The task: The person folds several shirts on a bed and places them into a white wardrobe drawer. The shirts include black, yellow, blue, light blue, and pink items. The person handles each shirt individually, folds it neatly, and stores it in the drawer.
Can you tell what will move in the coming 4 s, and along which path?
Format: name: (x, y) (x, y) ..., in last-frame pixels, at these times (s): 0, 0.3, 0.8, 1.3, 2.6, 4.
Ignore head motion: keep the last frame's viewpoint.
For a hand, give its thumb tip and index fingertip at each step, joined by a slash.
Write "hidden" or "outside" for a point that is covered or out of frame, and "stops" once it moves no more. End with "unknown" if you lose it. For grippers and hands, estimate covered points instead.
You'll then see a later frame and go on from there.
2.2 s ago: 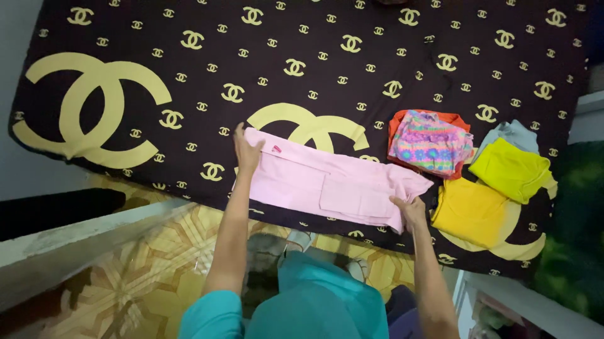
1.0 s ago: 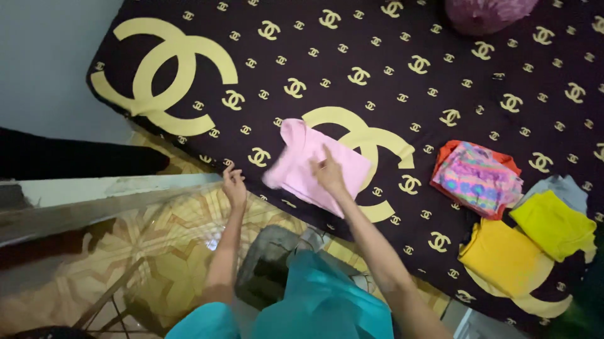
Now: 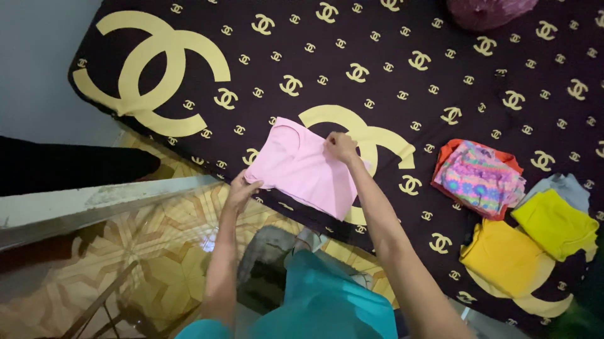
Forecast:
pink shirt: (306, 168) (306, 168) (305, 168) (317, 164) (397, 198) (397, 193)
left hand: (265, 182)/(257, 172) (257, 183)/(249, 179) (270, 178)/(272, 183) (293, 163)/(286, 162) (380, 179)/(377, 164) (379, 164)/(380, 159)
right hand: (326, 139)/(326, 138) (321, 140)/(327, 134) (312, 143)/(323, 144) (334, 133)/(340, 135) (437, 206)/(435, 206) (434, 207)/(432, 204)

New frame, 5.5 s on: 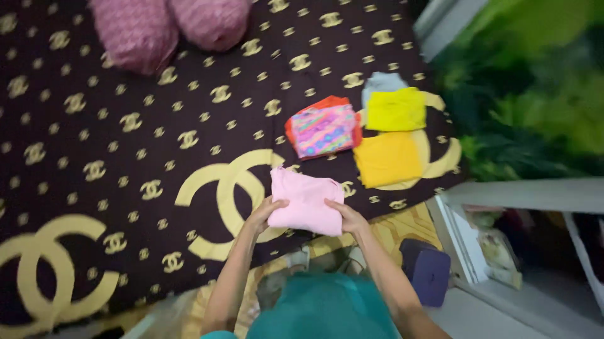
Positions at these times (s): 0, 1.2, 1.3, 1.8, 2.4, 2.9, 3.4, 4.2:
pink shirt: (306, 202) outside outside outside outside outside outside outside
left hand: (291, 201)/(288, 194) (457, 169)/(452, 165) (474, 171)/(468, 167) (488, 172)/(481, 169) (491, 175)/(483, 172) (482, 176)/(477, 175) (467, 174)/(465, 172) (461, 176)/(462, 174)
right hand: (322, 199)/(317, 203) outside outside outside outside outside outside outside

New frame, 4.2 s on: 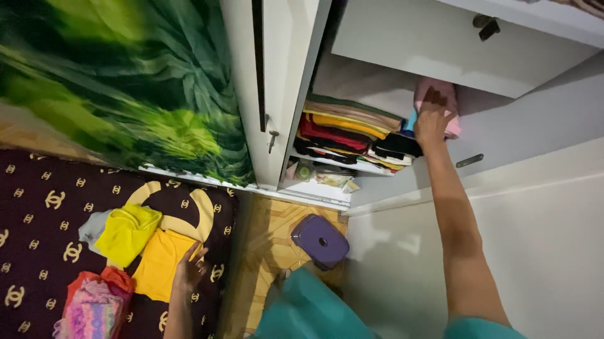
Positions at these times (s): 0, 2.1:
left hand: (195, 250)/(200, 241) outside

